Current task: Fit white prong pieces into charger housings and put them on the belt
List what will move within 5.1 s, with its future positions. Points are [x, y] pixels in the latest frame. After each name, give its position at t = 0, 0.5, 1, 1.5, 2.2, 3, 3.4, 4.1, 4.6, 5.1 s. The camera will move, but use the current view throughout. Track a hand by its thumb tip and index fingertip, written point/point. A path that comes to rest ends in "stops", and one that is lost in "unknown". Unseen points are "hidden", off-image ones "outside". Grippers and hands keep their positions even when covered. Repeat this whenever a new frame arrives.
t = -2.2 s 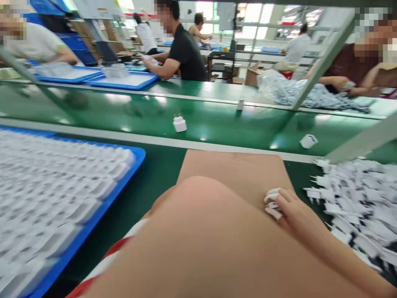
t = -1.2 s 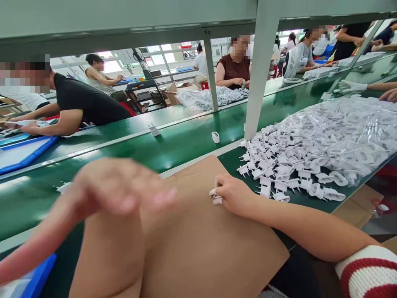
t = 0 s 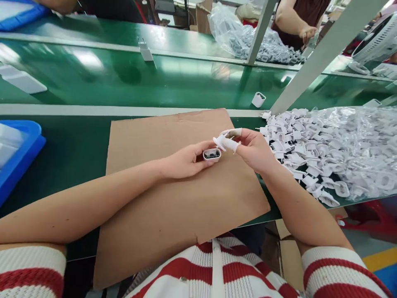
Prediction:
white charger housing: [212, 154] [199, 157] [199, 157] [199, 157] [200, 158] [156, 87] [107, 95] stops
white prong piece: [220, 143] [205, 155] [205, 154] [204, 155] [209, 155] [155, 80] [143, 81] stops
white charger housing: [259, 100] [259, 100] [259, 100] [259, 100] [259, 100] [259, 100] [194, 91] [216, 152] [215, 154] [201, 115]
white prong piece: hidden hidden hidden hidden hidden [247, 130] [230, 137] [207, 149] [205, 150] [200, 107]
left hand: [216, 164]/[222, 145] [216, 163]/[212, 159] [215, 164]/[213, 159] [215, 164]/[212, 160] [216, 164]/[211, 161] [183, 87]/[155, 74] [207, 97]/[193, 88] [219, 158]/[215, 154] [218, 158]/[214, 155] [206, 121]/[202, 117]
right hand: [222, 142]/[220, 137] [221, 155]/[210, 150] [219, 154]/[210, 148] [218, 153]/[211, 152] [222, 156]/[215, 155] [247, 135]/[243, 125] [234, 132]/[232, 131] [224, 149]/[216, 143] [222, 149]/[218, 148] [210, 158]/[221, 130]

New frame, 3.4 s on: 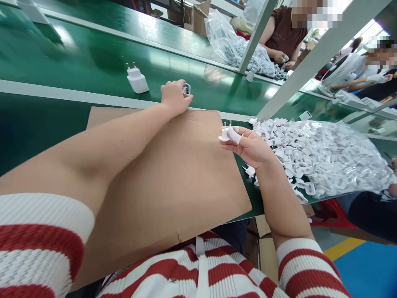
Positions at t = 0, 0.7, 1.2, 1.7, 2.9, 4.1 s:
white charger housing: [186, 90] [204, 152] [202, 152] [194, 114] outside outside
white prong piece: [225, 135] [201, 146] [196, 146] [195, 106] outside outside
left hand: [200, 98]/[187, 87] [210, 157]/[205, 153] [209, 156]/[205, 154] [198, 121]/[194, 116] [198, 138]/[186, 117] [196, 140]/[187, 121]
right hand: [226, 132]/[224, 132] [215, 148]/[208, 142] [213, 149]/[209, 147] [201, 157]/[212, 130] [229, 175]/[237, 152] [253, 127]/[253, 122]

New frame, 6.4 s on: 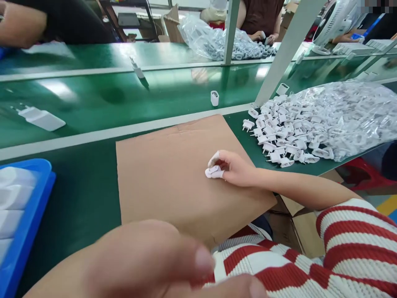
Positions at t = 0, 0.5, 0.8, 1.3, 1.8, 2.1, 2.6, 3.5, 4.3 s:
white charger housing: [215, 99] [215, 99] [215, 99] [211, 118] [209, 149] [206, 152] [206, 153] [205, 152] [208, 141]
white prong piece: [213, 171] [229, 155] [238, 139] [244, 126] [214, 147] [212, 150] [211, 150] [211, 148] [213, 145]
right hand: [211, 176]/[212, 170] [213, 173]/[217, 162] [222, 148]/[224, 143] [232, 134]/[232, 128] [226, 149]/[215, 142] [224, 151]/[213, 146] [221, 149]/[212, 148] [222, 148]/[214, 141] [231, 134]/[227, 128]

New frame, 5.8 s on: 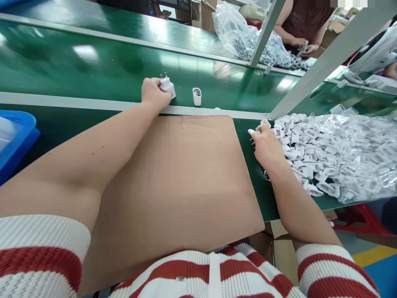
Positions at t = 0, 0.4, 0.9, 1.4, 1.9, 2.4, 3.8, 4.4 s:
white charger housing: [169, 90] [152, 95] [152, 95] [152, 95] hidden hidden hidden hidden
white prong piece: [165, 82] [147, 85] [147, 85] hidden hidden hidden hidden hidden
white charger housing: [197, 97] [190, 90] [219, 153] [214, 152] [213, 152] [213, 152] [211, 149] [212, 159]
white prong piece: [255, 136] [242, 136] [221, 145] [215, 150] [215, 150] [215, 150] [224, 153] [226, 165]
left hand: [184, 87]/[165, 84] [207, 93]/[194, 91] [225, 164]/[224, 150] [224, 158]/[220, 156] [224, 158]/[218, 158] [223, 158]/[220, 156] [212, 145]/[223, 151] [213, 148]/[218, 156]
right hand: [254, 139]/[247, 136] [239, 132]/[244, 128] [227, 148]/[226, 140] [228, 150]/[220, 145] [227, 150]/[220, 145] [228, 151]/[222, 145] [222, 159]/[218, 143] [225, 163]/[217, 148]

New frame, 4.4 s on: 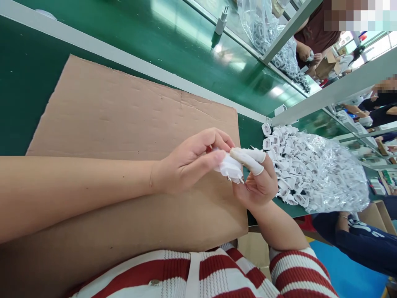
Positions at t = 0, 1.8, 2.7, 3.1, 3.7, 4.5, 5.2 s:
white charger housing: [225, 163] [220, 75] [207, 66] stops
white prong piece: [233, 171] [222, 63] [203, 46] stops
white charger housing: [280, 111] [280, 111] [260, 93] [248, 155] [211, 152] [213, 153] [188, 54]
white prong piece: hidden [267, 155] [260, 143] [248, 148] [217, 151] [219, 149] [181, 33]
left hand: [233, 151]/[228, 158] [195, 75]/[184, 60] [245, 95]/[246, 87] [228, 157]/[232, 132] [222, 158]/[217, 154] [222, 158]/[216, 154] [227, 89]/[208, 70]
right hand: [233, 168]/[235, 152] [260, 156]/[251, 140] [258, 144]/[252, 138] [244, 150]/[241, 140] [230, 151]/[220, 137] [230, 150]/[220, 136] [255, 151]/[249, 142]

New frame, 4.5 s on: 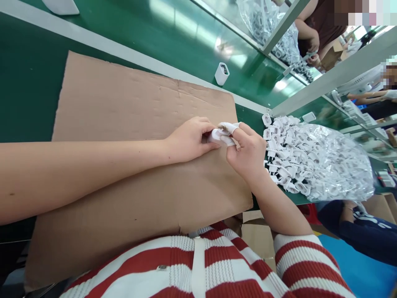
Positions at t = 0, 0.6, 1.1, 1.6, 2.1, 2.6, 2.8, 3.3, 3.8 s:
white charger housing: [212, 137] [184, 42] [150, 30] [150, 30] hidden hidden hidden hidden hidden
white prong piece: [218, 134] [178, 23] [141, 19] [141, 19] hidden hidden hidden hidden hidden
white charger housing: [221, 74] [221, 74] [213, 64] [225, 139] [220, 140] [216, 140] [218, 139] [227, 136] [230, 139]
white prong piece: hidden [255, 139] [250, 135] [244, 131] [227, 137] [222, 138] [223, 137] [231, 139] [233, 144]
left hand: [222, 146]/[217, 143] [225, 77]/[206, 61] [217, 77]/[213, 56] [228, 150]/[226, 137] [227, 148]/[222, 144] [226, 147]/[219, 145] [225, 147]/[219, 144] [225, 137]/[227, 132] [226, 134]/[231, 134]
right hand: [230, 139]/[220, 125] [255, 141]/[249, 132] [249, 136]/[248, 129] [243, 136]/[247, 122] [233, 138]/[228, 128] [230, 138]/[223, 131] [229, 139]/[224, 131] [235, 139]/[229, 126] [234, 143]/[229, 129]

